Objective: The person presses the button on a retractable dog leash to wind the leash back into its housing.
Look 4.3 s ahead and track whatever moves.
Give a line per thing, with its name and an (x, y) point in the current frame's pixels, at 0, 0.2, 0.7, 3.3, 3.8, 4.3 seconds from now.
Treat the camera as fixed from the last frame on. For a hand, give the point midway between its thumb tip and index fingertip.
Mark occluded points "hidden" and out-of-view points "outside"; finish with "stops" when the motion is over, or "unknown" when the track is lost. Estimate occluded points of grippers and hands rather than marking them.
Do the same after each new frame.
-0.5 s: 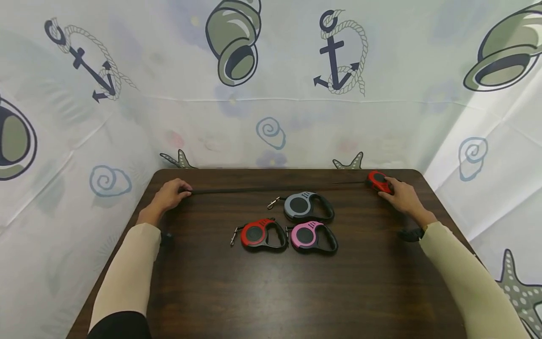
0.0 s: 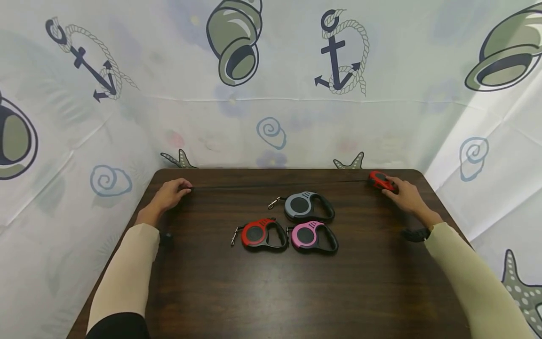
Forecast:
red retractable dog leash: (384, 182) (386, 181) (393, 178) (407, 200) stops
left hand: (184, 188) (185, 187) (185, 187) (173, 194) stops

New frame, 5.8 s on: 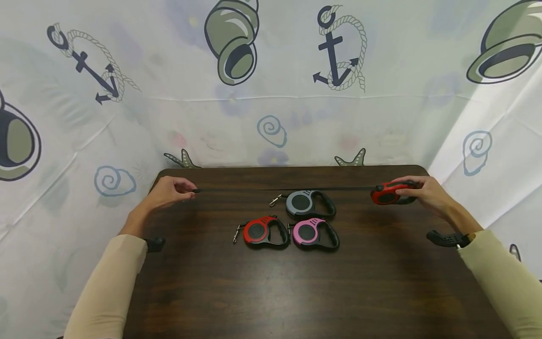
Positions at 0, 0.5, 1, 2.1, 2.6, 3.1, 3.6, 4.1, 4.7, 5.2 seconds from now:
red retractable dog leash: (393, 194) (387, 194) (378, 195) (359, 194) (351, 195) (343, 195) (334, 195) (327, 195) (318, 195) (309, 198)
left hand: (188, 193) (191, 194) (199, 194) (210, 194) (217, 193) (223, 194) (229, 195) (237, 196) (245, 195) (252, 197)
right hand: (386, 188) (380, 187) (371, 188) (351, 187) (345, 188) (335, 188) (326, 189) (320, 188) (311, 189) (303, 191)

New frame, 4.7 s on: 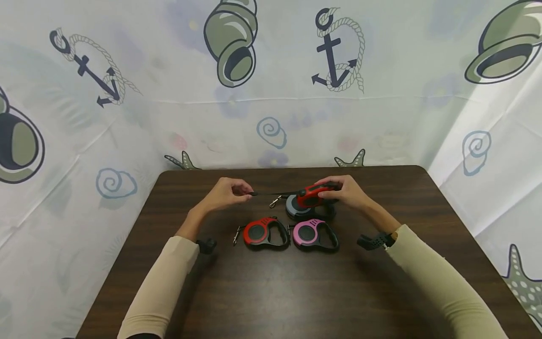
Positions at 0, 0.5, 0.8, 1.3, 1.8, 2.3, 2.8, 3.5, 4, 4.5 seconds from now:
red retractable dog leash: (318, 196) (309, 198) (306, 200) (302, 201) (301, 202) (299, 201) (287, 194) (265, 195) (259, 201) (259, 200)
left hand: (245, 196) (251, 198) (256, 199) (263, 201) (268, 200) (270, 199) (264, 195) (242, 197) (238, 203) (238, 201)
right hand: (310, 190) (303, 192) (299, 193) (294, 194) (293, 194) (292, 192) (282, 186) (259, 186) (254, 191) (255, 191)

